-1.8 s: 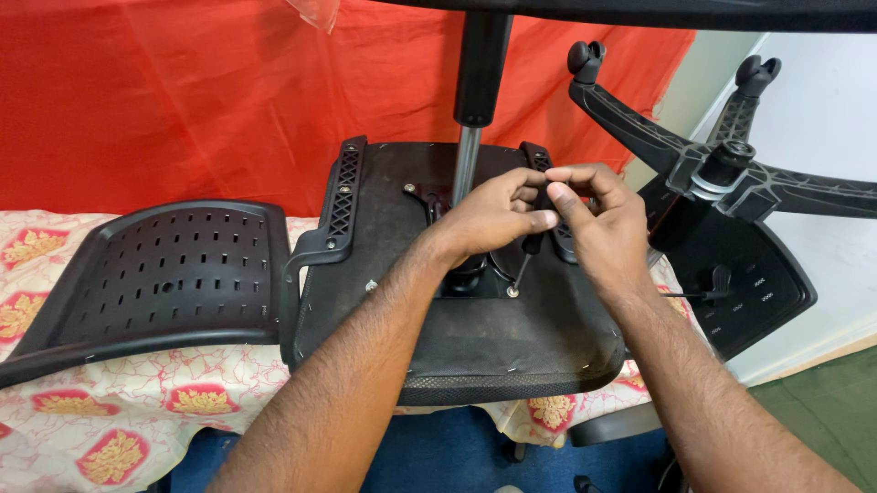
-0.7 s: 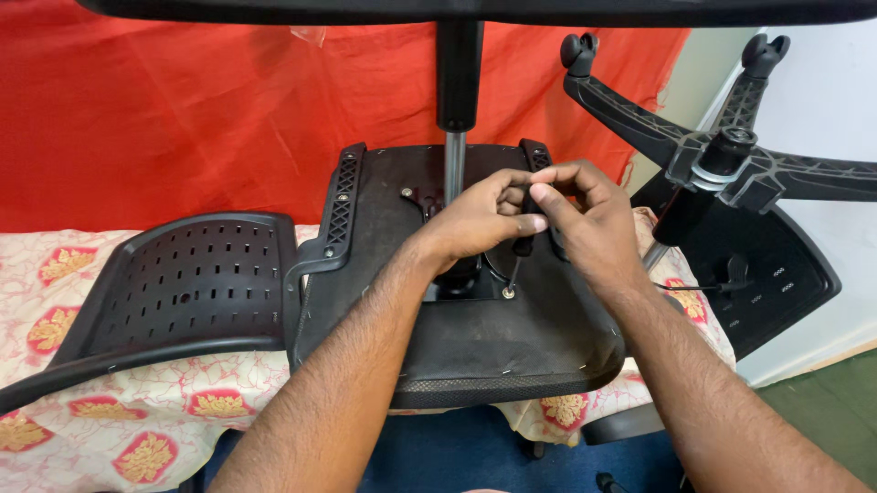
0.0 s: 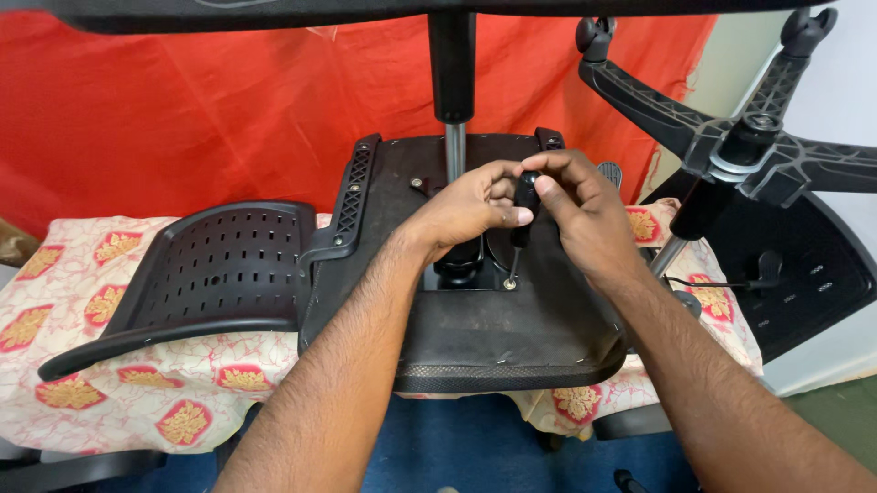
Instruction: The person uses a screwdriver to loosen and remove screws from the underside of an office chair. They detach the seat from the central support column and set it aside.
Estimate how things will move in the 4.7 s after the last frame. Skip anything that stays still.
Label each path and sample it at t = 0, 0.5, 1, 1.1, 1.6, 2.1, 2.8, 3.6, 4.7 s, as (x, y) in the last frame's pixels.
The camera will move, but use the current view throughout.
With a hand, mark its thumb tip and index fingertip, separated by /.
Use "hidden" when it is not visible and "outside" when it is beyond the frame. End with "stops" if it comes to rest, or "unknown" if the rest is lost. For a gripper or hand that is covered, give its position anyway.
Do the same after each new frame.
right hand: (538, 181)/(530, 170) (540, 181)/(531, 172) (541, 182)/(529, 168) (541, 182)/(529, 171) (543, 178)/(533, 170) (540, 178)/(529, 168) (521, 188)/(525, 175) (540, 175)/(526, 162) (546, 181)/(535, 167)

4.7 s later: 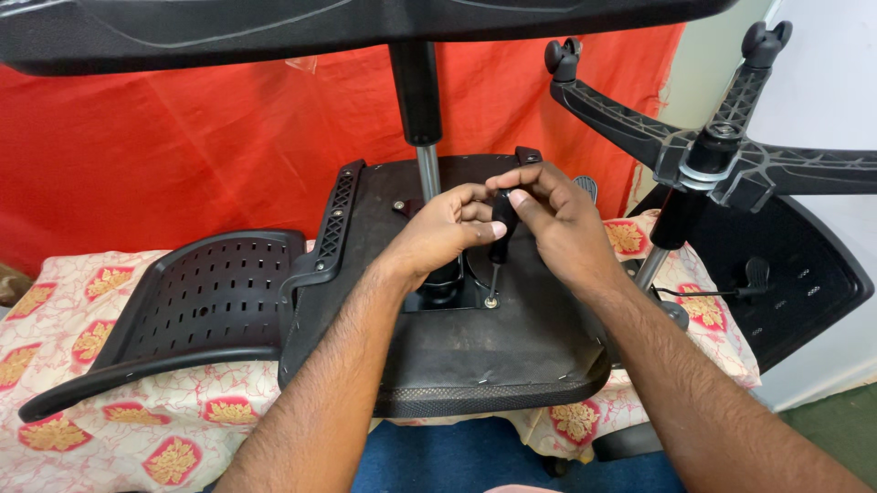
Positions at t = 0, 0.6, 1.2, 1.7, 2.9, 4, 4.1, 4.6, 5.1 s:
right hand: (514, 198)/(503, 186) (504, 198)/(491, 186) (495, 203)/(496, 189) (504, 192)/(496, 185) (506, 197)/(496, 189) (491, 199)/(482, 191) (485, 206)/(490, 196) (494, 199)/(494, 194) (500, 185)/(487, 182)

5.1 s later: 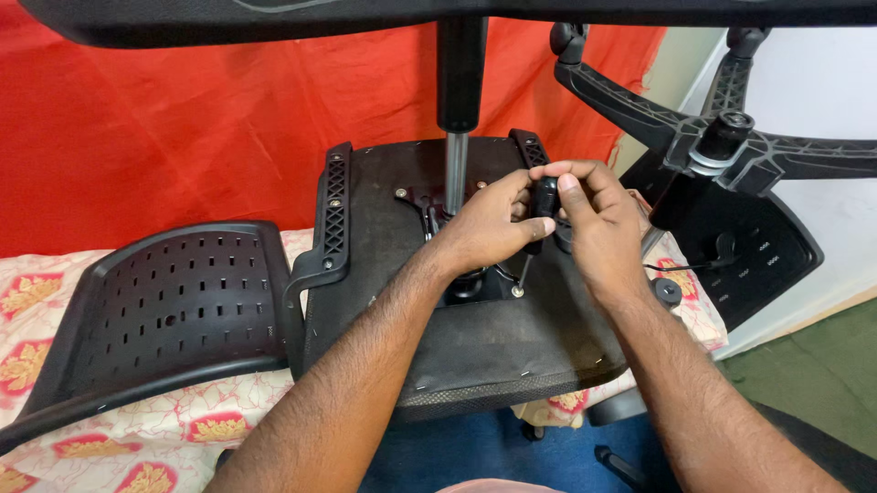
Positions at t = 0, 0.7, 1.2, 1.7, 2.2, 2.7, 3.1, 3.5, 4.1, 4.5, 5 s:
black-handled screwdriver: (537, 231) (530, 233) (517, 244) (505, 238) (512, 246) (547, 255) (546, 252) (547, 244) (554, 245) stops
left hand: (554, 225)/(554, 176) (539, 219)/(543, 189) (517, 234)/(537, 196) (502, 227)/(526, 187) (518, 233)/(528, 192) (552, 243)/(577, 199) (562, 248)/(572, 206) (555, 229)/(564, 183) (558, 231)/(570, 182) (563, 226)/(582, 189) (563, 234)/(566, 189)
right hand: (563, 178)/(546, 174) (537, 195)/(543, 185) (529, 199)/(523, 193) (516, 198)/(510, 189) (515, 200)/(512, 187) (554, 212)/(553, 202) (549, 214)/(552, 201) (559, 207)/(565, 190) (565, 206)/(575, 191) (579, 195)/(573, 185) (563, 197)/(571, 182)

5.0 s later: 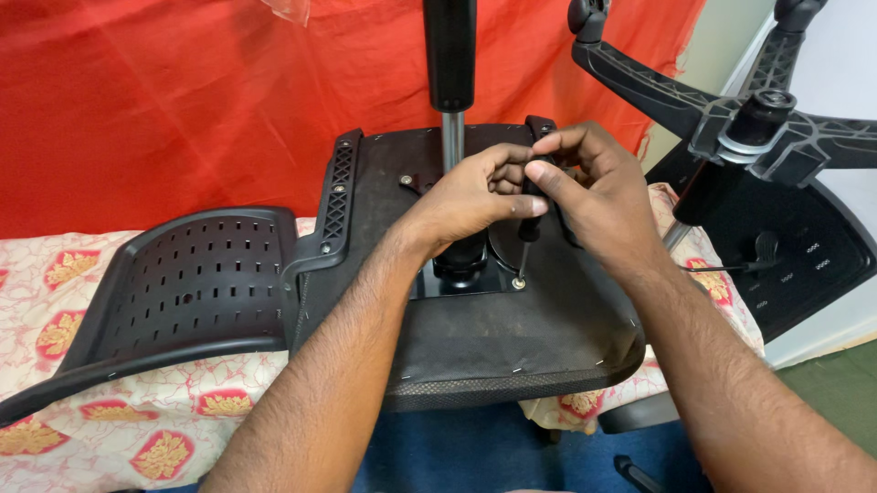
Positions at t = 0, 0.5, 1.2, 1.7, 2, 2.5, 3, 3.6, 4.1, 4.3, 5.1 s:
right hand: (534, 167)/(541, 151) (532, 176)/(545, 163) (527, 170)/(533, 156) (529, 175)/(537, 162) (545, 164)/(536, 155) (551, 159)/(540, 152) (557, 164)/(543, 158) (554, 167)/(545, 153) (558, 165)/(548, 155) (538, 178)/(547, 162) (555, 165)/(548, 151)

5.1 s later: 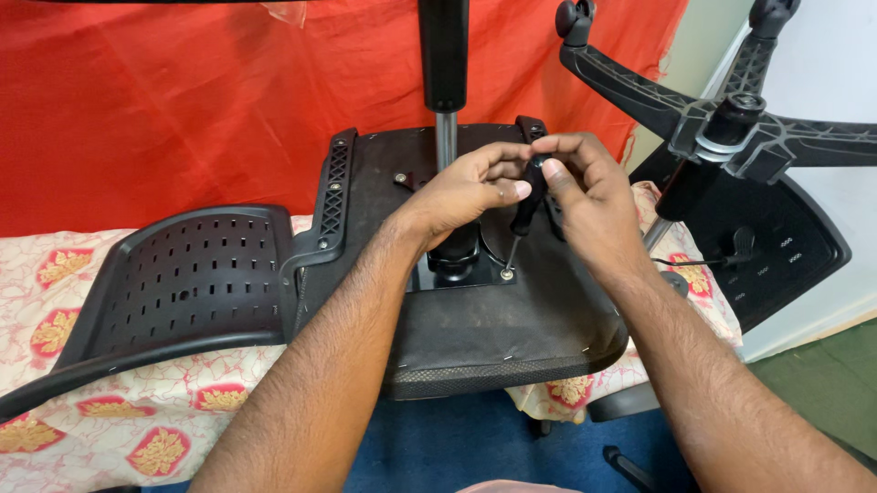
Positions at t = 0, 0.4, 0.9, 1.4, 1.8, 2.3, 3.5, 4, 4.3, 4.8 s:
left hand: (528, 190)/(527, 149) (535, 203)/(538, 159) (533, 208)/(533, 165) (537, 208)/(544, 169) (527, 199)/(534, 162) (532, 202)/(532, 163) (529, 209)/(536, 167) (531, 208)/(533, 163) (525, 194)/(530, 153) (526, 197)/(528, 149)
right hand: (544, 163)/(537, 150) (534, 170)/(535, 162) (530, 174)/(532, 163) (528, 177)/(530, 168) (531, 169)/(535, 159) (542, 164)/(532, 154) (526, 178)/(527, 164) (528, 175)/(528, 161) (538, 166)/(533, 148) (539, 160)/(534, 151)

